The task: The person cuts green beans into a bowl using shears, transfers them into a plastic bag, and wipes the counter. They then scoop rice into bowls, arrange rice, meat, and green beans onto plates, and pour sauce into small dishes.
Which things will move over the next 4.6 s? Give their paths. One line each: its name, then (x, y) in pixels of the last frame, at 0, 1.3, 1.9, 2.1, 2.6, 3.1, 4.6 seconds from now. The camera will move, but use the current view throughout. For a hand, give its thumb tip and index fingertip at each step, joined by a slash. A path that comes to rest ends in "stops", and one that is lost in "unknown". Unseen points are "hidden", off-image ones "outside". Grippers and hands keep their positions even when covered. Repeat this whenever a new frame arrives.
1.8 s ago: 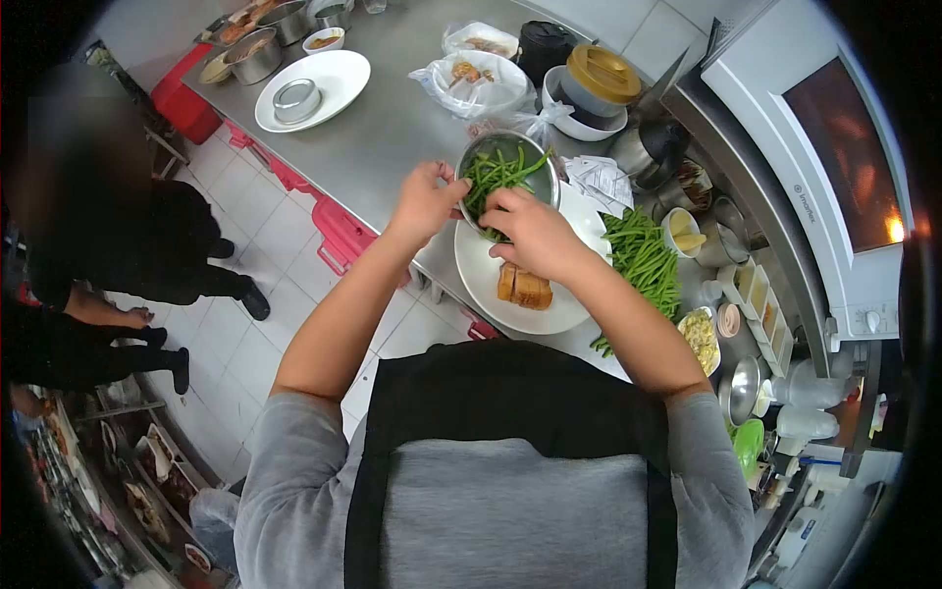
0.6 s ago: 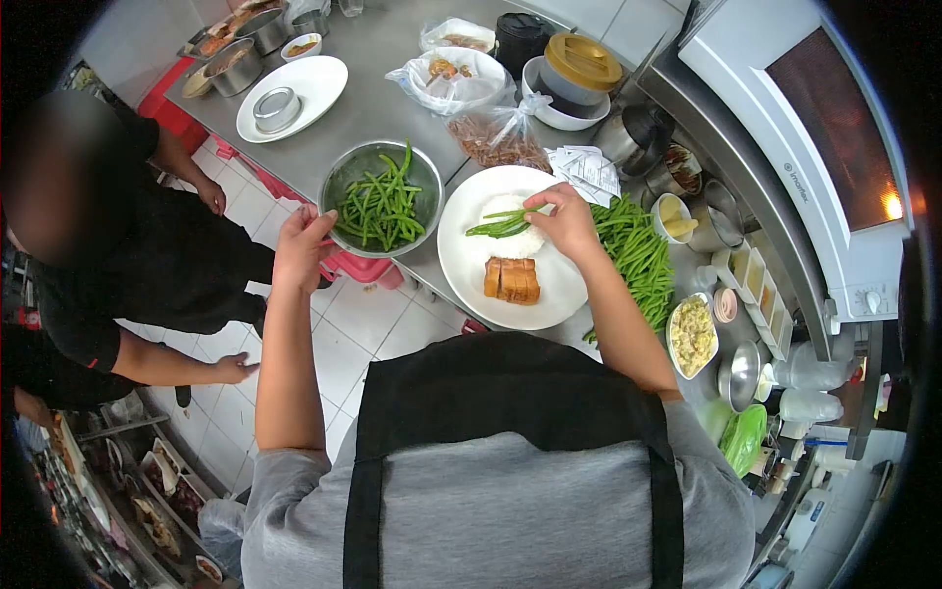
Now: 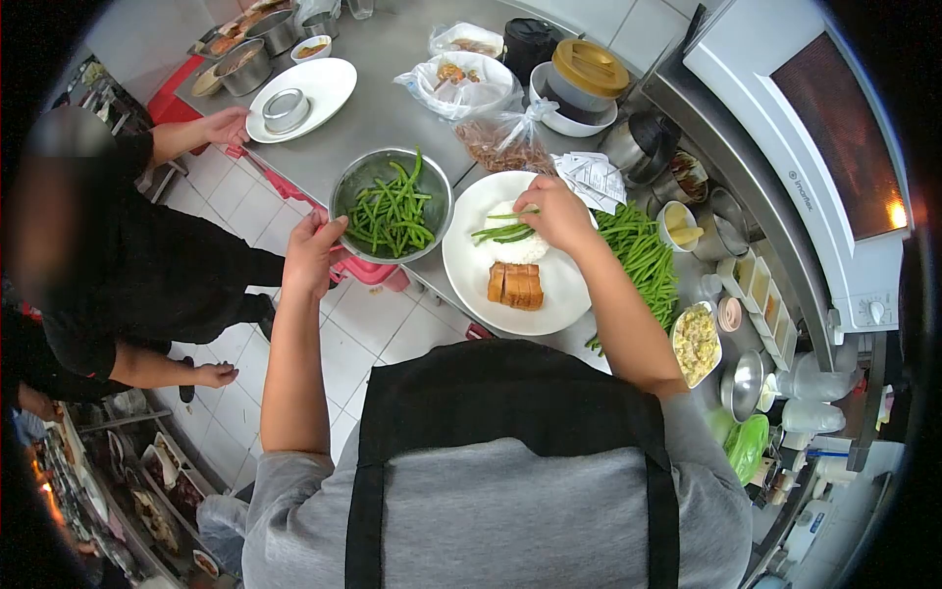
steel bowl of cut green beans: (390, 205) (605, 48) (604, 43) hidden hidden hidden hidden
small bunch of green beans: (505, 230) (514, 234) (514, 234) (495, 244) (506, 262) stops
left hand: (342, 217)/(342, 221) (591, 34)/(581, 41) (472, 208)/(467, 205) (447, 229)/(444, 217) (500, 325)/(499, 322) (450, 284)/(455, 287) (608, 465)/(606, 445)
right hand: (528, 216)/(524, 213) (638, 321)/(643, 316) (605, 356)/(608, 353) (607, 378)/(612, 374) (679, 454)/(680, 453) (640, 510)/(639, 515) (742, 510)/(744, 507)

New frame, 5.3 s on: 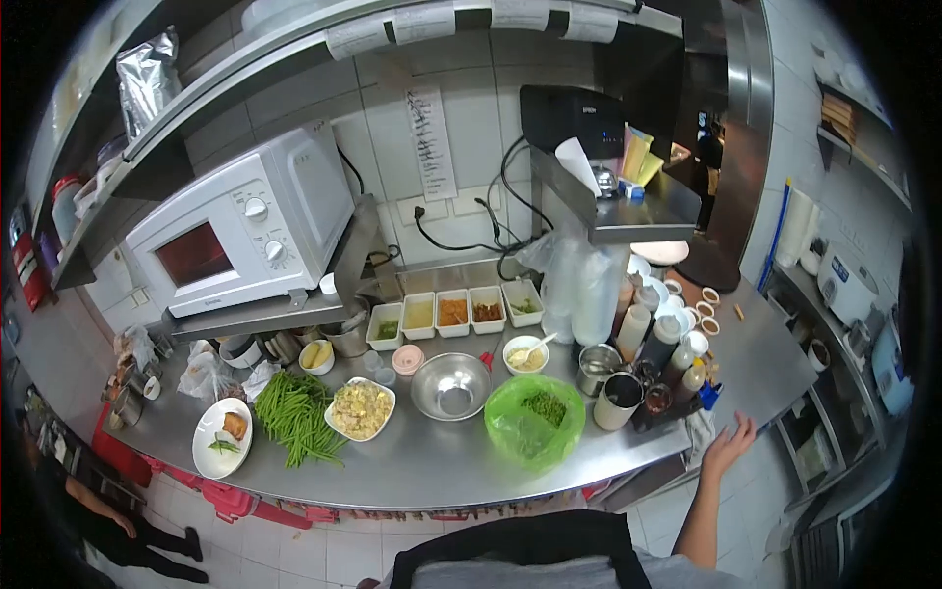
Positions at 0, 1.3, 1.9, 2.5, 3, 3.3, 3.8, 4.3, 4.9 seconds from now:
right hand: (729, 431)/(740, 414) (777, 323)/(782, 309) (767, 304)/(771, 292) (764, 305)/(768, 292) (765, 304)/(769, 291) (759, 303)/(764, 290) (756, 303)/(761, 290) (755, 300)/(760, 286) (751, 302)/(753, 290)

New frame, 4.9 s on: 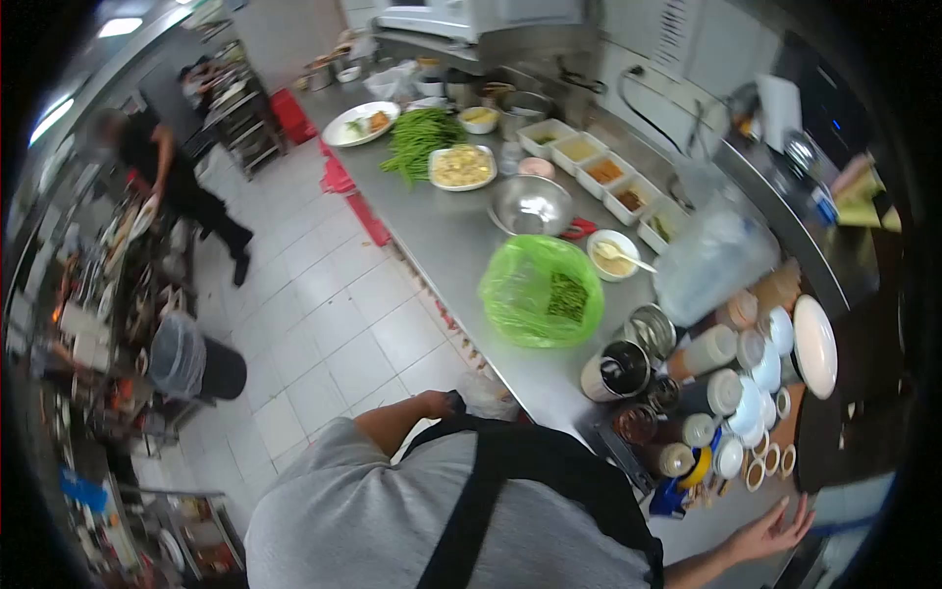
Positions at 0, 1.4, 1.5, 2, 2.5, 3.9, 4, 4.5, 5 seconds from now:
white plate with rice and pork: hidden (341, 89) (341, 89) (341, 89) (338, 90) (337, 107) stops
round metal rice mold: hidden (349, 85) (349, 85) (349, 85) (345, 86) (321, 101) (319, 94) (346, 94) (344, 103)
metal mold base disc: hidden hidden hidden (334, 74) (328, 72) hidden hidden (308, 88) (308, 79)
left hand: (453, 418)/(447, 409) (286, 240)/(289, 243) (284, 200)/(288, 204) (318, 115)/(312, 127) (327, 103)/(321, 105) (310, 105)/(318, 97) (305, 95)/(318, 82) (316, 111)/(331, 97) (317, 96)/(334, 87)
right hand: (791, 502)/(806, 498) (400, 141)/(403, 127) (394, 124)/(397, 112) (378, 61)/(379, 54) (333, 62)/(334, 59) (317, 106)/(320, 101) (314, 97)/(319, 92) (341, 83)/(345, 88) (344, 89)/(346, 97)

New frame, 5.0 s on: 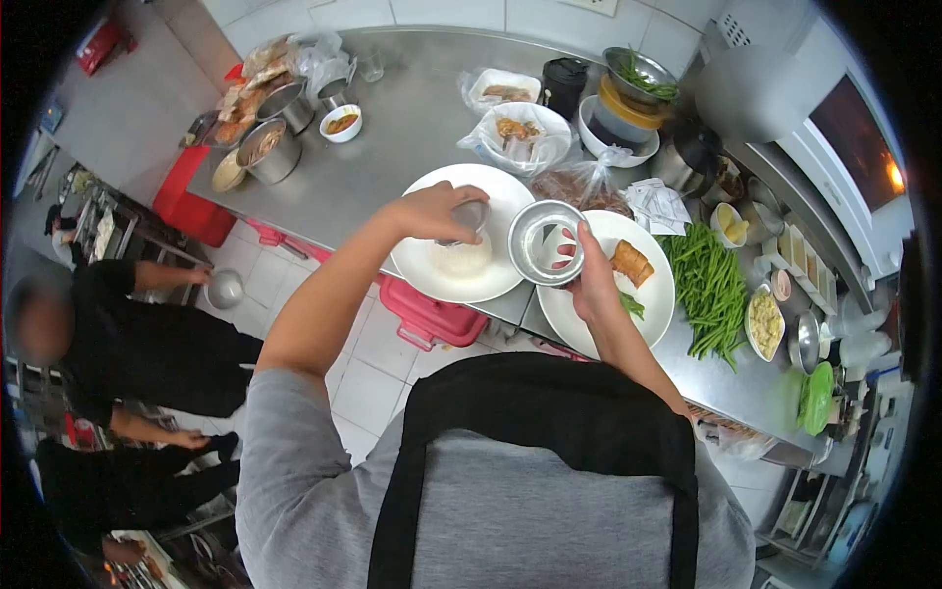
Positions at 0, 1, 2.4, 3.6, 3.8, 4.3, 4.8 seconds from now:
round metal rice mold: (549, 243) (752, 508) (777, 503) (842, 502) (853, 494) (866, 477) hidden
metal mold base disc: (465, 218) (761, 516) (795, 513) (852, 507) (861, 500) hidden hidden
left hand: (472, 246)/(486, 200) (737, 481)/(748, 460) (756, 470)/(756, 465) (845, 492)/(845, 490) (856, 485)/(857, 484) (870, 471)/(870, 470) unknown
right hand: (583, 226)/(562, 234) (758, 522)/(752, 508) (777, 512)/(771, 506) (833, 530)/(834, 530) (829, 535)/(837, 534) unknown

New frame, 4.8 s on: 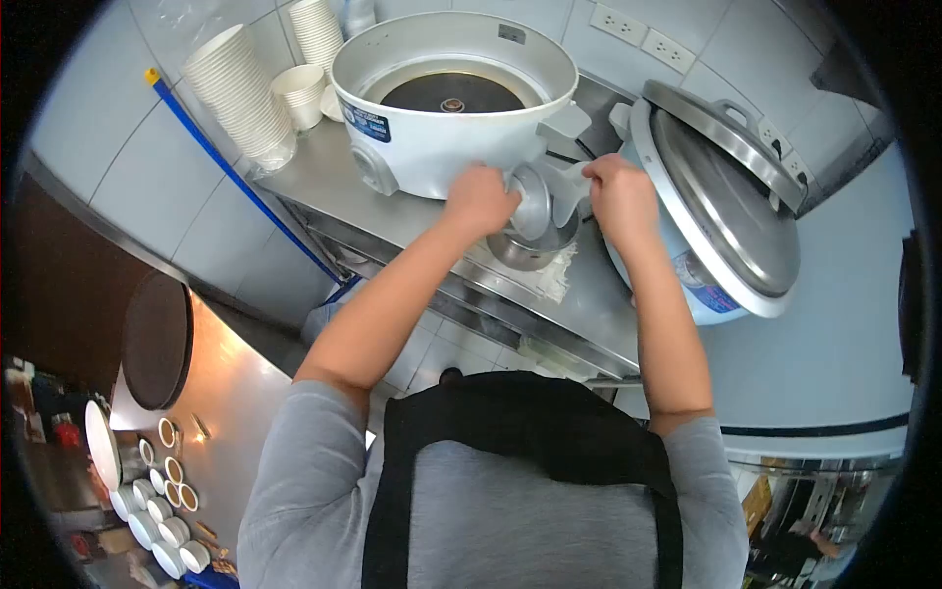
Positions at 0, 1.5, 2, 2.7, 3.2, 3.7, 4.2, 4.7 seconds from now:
round metal rice mold: (533, 202) (587, 171) hidden hidden hidden hidden hidden hidden
wooden clothespin: (200, 427) (200, 427) (200, 427) (210, 448) (190, 500) hidden hidden hidden
left hand: (510, 195)/(495, 192) outside outside outside outside (187, 528)/(176, 515) (211, 548)/(208, 546) (162, 477)/(144, 472)
right hand: (602, 181)/(590, 174) (533, 194)/(534, 189) outside (198, 450)/(183, 437) (197, 515)/(186, 511) (180, 462)/(173, 460) (184, 465)/(184, 462) (166, 421)/(171, 421)

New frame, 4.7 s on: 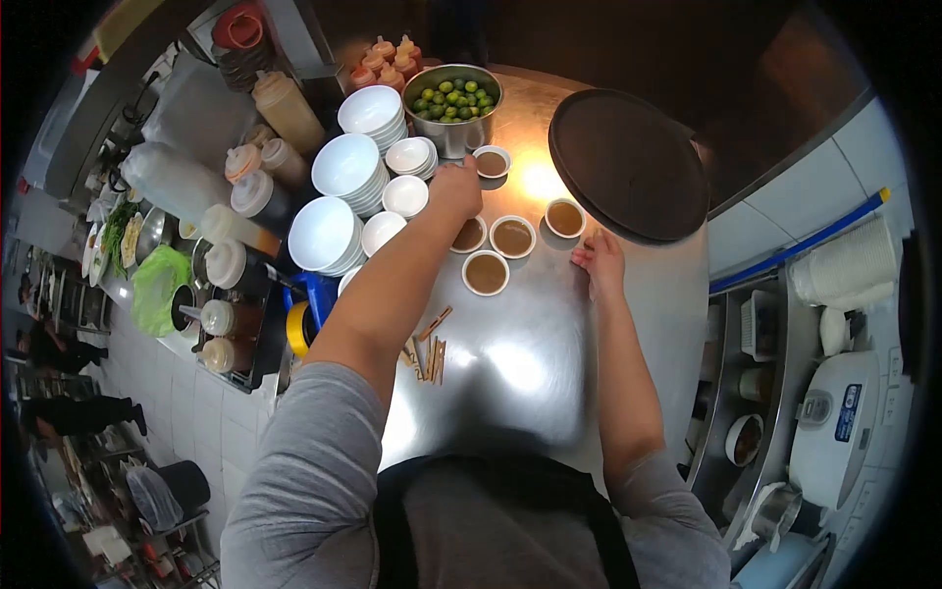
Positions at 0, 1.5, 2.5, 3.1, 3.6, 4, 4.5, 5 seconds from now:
small empty white dish: (453, 177) (409, 152) hidden hidden hidden hidden hidden hidden
left hand: (476, 202)/(465, 163) (496, 295)/(478, 283) (362, 517)/(351, 449) (175, 541)/(149, 524) (124, 491)/(109, 484) (103, 446)/(100, 445) (56, 344)/(53, 340) (60, 292)/(59, 288)
right hand: (598, 230)/(590, 230) (528, 251)/(536, 207) (387, 433)/(352, 448) (137, 456)/(125, 439) (114, 363)/(112, 357) (82, 334)/(82, 331) (68, 280)/(70, 278) (80, 262)/(82, 261)

